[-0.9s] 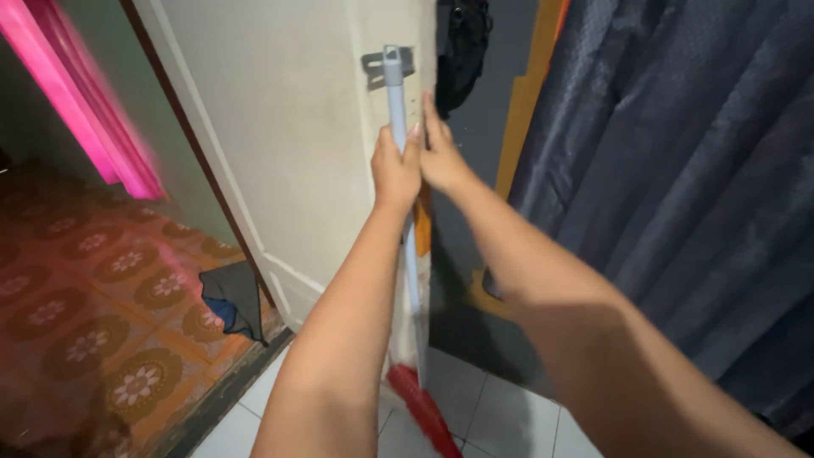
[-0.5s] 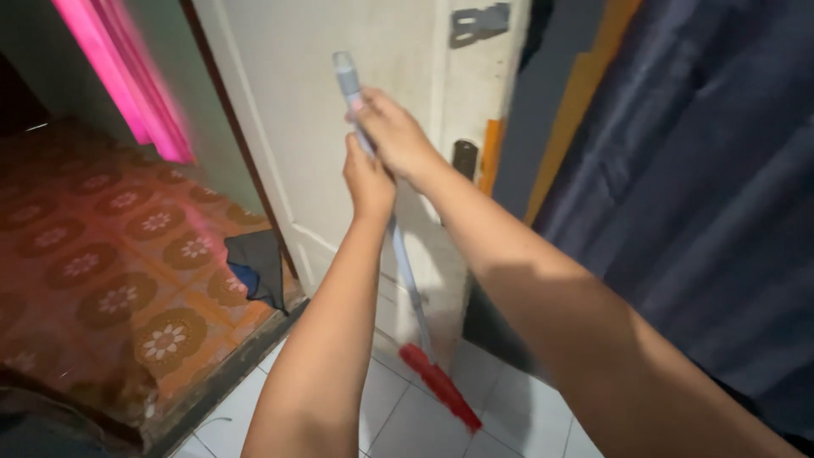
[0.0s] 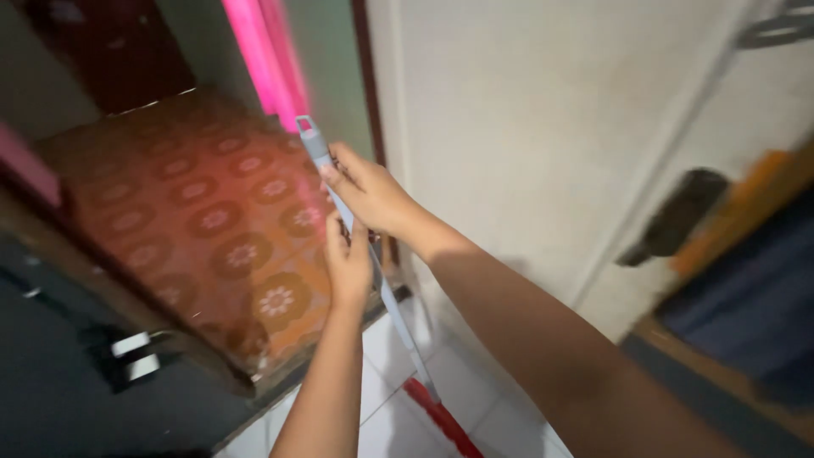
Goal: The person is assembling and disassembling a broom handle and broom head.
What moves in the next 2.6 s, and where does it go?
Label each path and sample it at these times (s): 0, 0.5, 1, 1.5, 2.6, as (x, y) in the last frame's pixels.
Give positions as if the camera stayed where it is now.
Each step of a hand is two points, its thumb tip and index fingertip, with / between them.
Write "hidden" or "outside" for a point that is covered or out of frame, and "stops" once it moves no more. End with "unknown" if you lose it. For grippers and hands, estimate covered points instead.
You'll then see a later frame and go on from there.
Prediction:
broom with grey handle and red head: (380, 280) (279, 251) (245, 170) (176, 105) outside
left hand: (361, 218)/(357, 205) (262, 188)/(256, 182) (228, 133)/(213, 128) (157, 69)/(145, 66) outside
right hand: (322, 170)/(322, 165) (231, 143)/(224, 146) (198, 92)/(182, 92) (121, 27)/(107, 24) outside

